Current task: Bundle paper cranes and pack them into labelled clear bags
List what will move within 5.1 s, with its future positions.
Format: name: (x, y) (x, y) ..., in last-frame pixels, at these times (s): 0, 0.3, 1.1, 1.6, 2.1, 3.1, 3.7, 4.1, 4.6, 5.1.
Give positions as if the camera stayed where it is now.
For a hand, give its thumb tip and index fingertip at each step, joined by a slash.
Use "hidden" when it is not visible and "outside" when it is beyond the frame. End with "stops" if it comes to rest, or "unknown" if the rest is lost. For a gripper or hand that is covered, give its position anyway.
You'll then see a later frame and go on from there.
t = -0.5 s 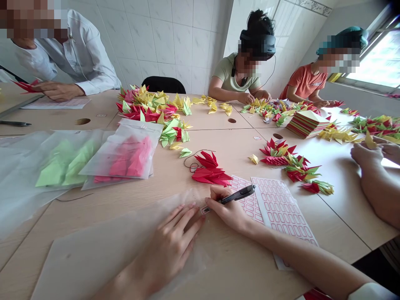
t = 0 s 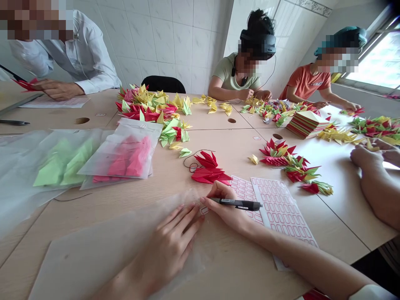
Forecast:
black pen: (238, 203) (237, 196) (238, 196) (239, 195) (239, 195) (242, 207) stops
labelled clear bag of red cranes: (123, 151) (123, 151) (123, 151) (123, 151) (126, 152) (153, 227) (100, 203) (58, 185) (100, 154) (119, 154)
left hand: (190, 234)/(208, 217) (191, 234)/(207, 218) (192, 234)/(207, 218) (152, 195)/(151, 187) (111, 155)/(99, 160) unknown
right hand: (203, 199)/(213, 203) (207, 201)/(219, 206) (207, 201)/(218, 206) (207, 197)/(217, 204) (205, 197)/(217, 205) (210, 188)/(210, 200) (211, 189)/(212, 190) (211, 187)/(209, 201) stops

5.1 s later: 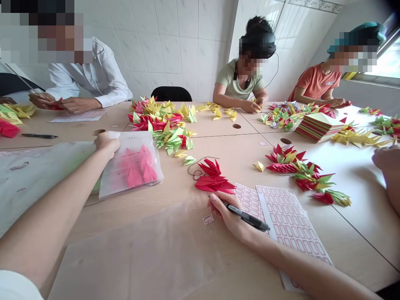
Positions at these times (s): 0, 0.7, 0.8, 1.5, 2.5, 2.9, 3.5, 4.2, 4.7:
black pen: (246, 217) (241, 207) (237, 209) (237, 210) (239, 211) (239, 211) (241, 208) (245, 210) (242, 206)
left hand: (125, 133)/(116, 134) (211, 268)/(217, 241) (210, 265)/(217, 238) stops
right hand: (212, 196)/(212, 211) (208, 209)/(220, 215) (209, 213)/(221, 217) (210, 215)/(220, 220) (212, 215)/(221, 217) (211, 214)/(222, 219) (210, 212)/(223, 217) stops

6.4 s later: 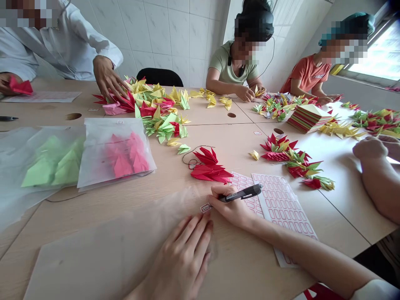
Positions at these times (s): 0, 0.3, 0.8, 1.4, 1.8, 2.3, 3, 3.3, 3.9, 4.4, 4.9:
black pen: (241, 194) (241, 194) (264, 183) (255, 208) (249, 212) stops
string of red paper cranes: (209, 167) (209, 167) (209, 167) (209, 167) (209, 167) (209, 167) (211, 162) (190, 158) (198, 162) (208, 162) (202, 164)
left hand: (209, 255)/(216, 226) (209, 254)/(216, 225) (208, 254)/(217, 227) (181, 222)/(183, 198) (183, 168)/(183, 164) (182, 156)/(187, 162) (194, 56)/(197, 59) (189, 8)/outside outside (150, 100)/(148, 108) (186, 138)/(189, 144)
right hand: (212, 198)/(224, 201) (212, 198)/(224, 201) (233, 169)/(234, 181) (254, 189)/(243, 188) (259, 185)/(249, 180) (248, 179)/(238, 165) (200, 128)/(195, 142) (194, 149)/(190, 119) (195, 148)/(186, 155) (201, 151)/(196, 153) (197, 152)/(193, 158)

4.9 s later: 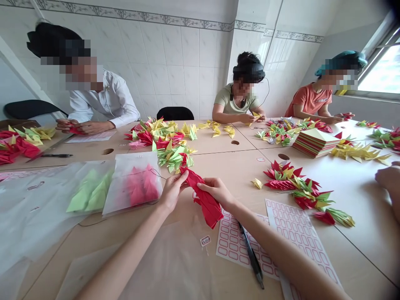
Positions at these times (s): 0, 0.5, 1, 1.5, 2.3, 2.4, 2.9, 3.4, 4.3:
left hand: (189, 172)/(193, 176) (182, 174)/(184, 177) (180, 174)/(183, 177) (180, 175)/(177, 174) (181, 175)/(181, 164) (181, 175)/(181, 165) (178, 173)/(175, 172) stops
right hand: (197, 184)/(195, 188) (197, 186)/(196, 190) (195, 187)/(194, 192) (196, 186)/(194, 189) (201, 185)/(199, 186) (201, 185)/(200, 185) (199, 189)/(195, 190) (200, 181)/(199, 187) (196, 195)/(203, 200)

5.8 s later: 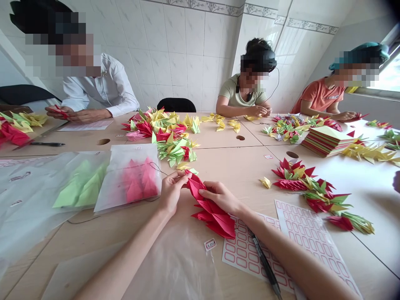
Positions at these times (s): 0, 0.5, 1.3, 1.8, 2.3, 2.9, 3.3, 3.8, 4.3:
string of red paper cranes: (208, 206) (207, 205) (201, 200) (180, 189) (184, 182) (181, 181) (184, 187) stops
left hand: (191, 175)/(187, 180) (201, 179)/(201, 174) (201, 177)/(203, 176) (179, 160)/(179, 162) (180, 158)/(181, 159) (180, 156)/(180, 156) (182, 157)/(180, 158) (177, 154)/(177, 154) (177, 156)/(176, 156)
right hand: (198, 192)/(202, 198) (199, 186)/(199, 191) (178, 152)/(177, 157) (194, 196)/(185, 194) (196, 191)/(197, 189) (197, 195)/(194, 195) (194, 207)/(191, 195) (193, 199)/(191, 191) (197, 198)/(186, 195)

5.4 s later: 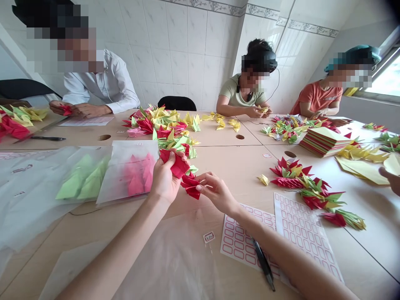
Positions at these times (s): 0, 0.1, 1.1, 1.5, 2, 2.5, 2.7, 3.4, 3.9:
string of red paper cranes: (184, 173) (184, 175) (191, 173) (192, 173) (197, 171) (203, 175) (202, 174) (207, 170) (198, 169)
left hand: (176, 153)/(176, 152) (175, 155)/(175, 152) (186, 148)/(187, 146) (193, 148)/(194, 146) (201, 150)/(202, 150) (206, 157)/(207, 157) (209, 156)/(209, 156) (217, 164)/(212, 160) (196, 152)/(199, 151)
right hand: (197, 186)/(193, 182) (195, 190)/(193, 185) (201, 185)/(198, 184) (200, 187)/(193, 186) (203, 179)/(198, 178) (208, 176)/(210, 171) (208, 175)/(207, 173) (212, 171)/(220, 166) (214, 173)/(207, 167)

